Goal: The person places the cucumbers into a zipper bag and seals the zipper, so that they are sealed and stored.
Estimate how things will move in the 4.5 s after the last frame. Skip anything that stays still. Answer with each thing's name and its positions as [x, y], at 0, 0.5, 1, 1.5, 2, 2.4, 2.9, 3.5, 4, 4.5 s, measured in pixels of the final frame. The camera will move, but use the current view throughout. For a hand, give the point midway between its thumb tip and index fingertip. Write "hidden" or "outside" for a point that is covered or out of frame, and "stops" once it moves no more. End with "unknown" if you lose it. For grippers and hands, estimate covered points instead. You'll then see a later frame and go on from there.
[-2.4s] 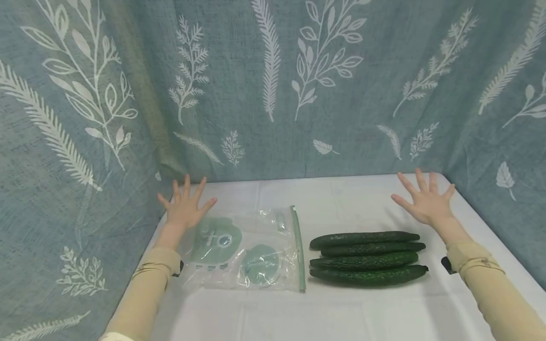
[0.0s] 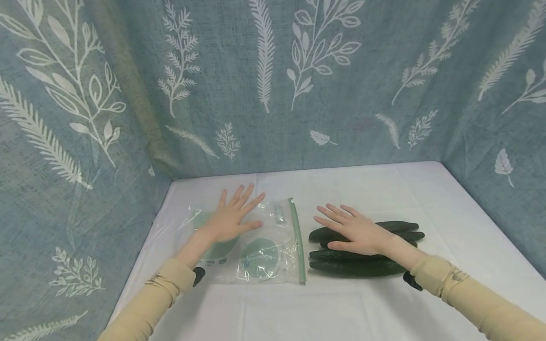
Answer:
left hand: [253, 207] [267, 218] [273, 232] [278, 241] [278, 245] [278, 248] [277, 249] [274, 243] [270, 239] [269, 240]
right hand: [310, 229] [302, 242] [300, 251] [295, 254] [290, 254] [281, 261] stops

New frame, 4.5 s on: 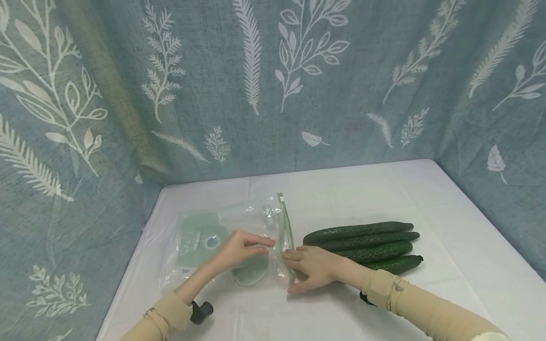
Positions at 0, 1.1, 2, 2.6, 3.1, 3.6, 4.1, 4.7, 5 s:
right hand: [274, 270] [276, 261] [316, 227] [352, 217] [363, 225] stops

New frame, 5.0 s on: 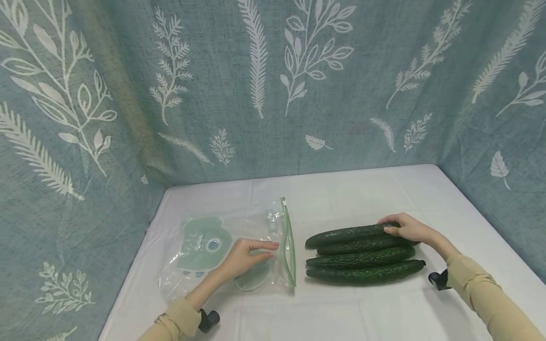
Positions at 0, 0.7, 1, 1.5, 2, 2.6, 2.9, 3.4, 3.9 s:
dark green cucumber: [359, 232] [357, 225] [357, 222] [349, 223] [336, 227] [318, 233] [308, 235] [292, 242] [276, 248]
right hand: [365, 225] [367, 218] [367, 215] [359, 216] [346, 220] [332, 225] [322, 226] [307, 232] [291, 238]

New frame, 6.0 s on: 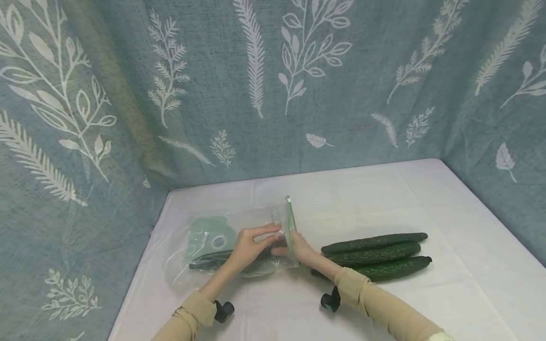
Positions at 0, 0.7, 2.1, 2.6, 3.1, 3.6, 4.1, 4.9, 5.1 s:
right hand: [261, 232] [269, 249] [275, 247] [293, 239] [316, 234] [344, 229] [365, 235] [378, 239] [378, 238]

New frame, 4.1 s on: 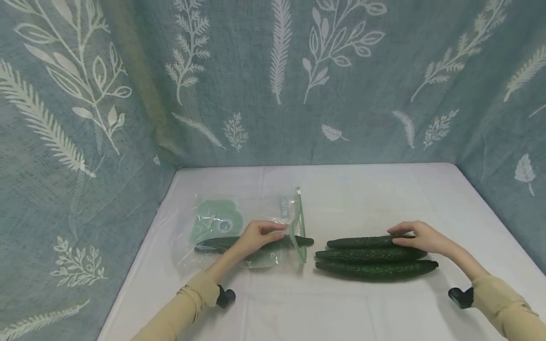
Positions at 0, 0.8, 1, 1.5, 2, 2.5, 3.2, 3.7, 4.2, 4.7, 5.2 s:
dark green cucumber: [381, 242] [380, 242] [380, 242] [381, 242] [380, 241] [377, 238] [373, 230] [364, 231] [356, 229] [353, 228] [348, 226]
right hand: [375, 234] [387, 239] [387, 239] [386, 239] [387, 236] [386, 231] [383, 224] [374, 224] [365, 223] [361, 222] [356, 219]

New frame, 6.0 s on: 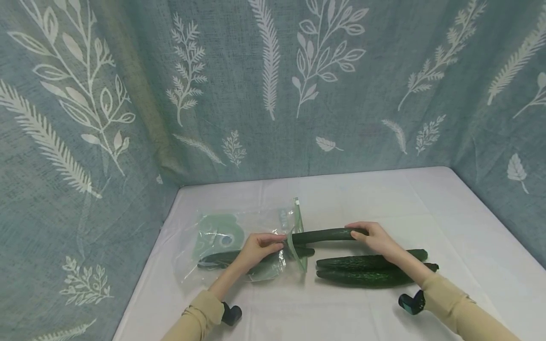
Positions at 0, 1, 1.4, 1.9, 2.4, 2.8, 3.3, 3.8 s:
dark green cucumber: [324, 235] [301, 237] [295, 238] [287, 239] [281, 239] [276, 239] [265, 241] [257, 241]
right hand: [334, 228] [312, 230] [304, 231] [297, 233] [288, 233] [282, 233] [276, 236] [270, 237]

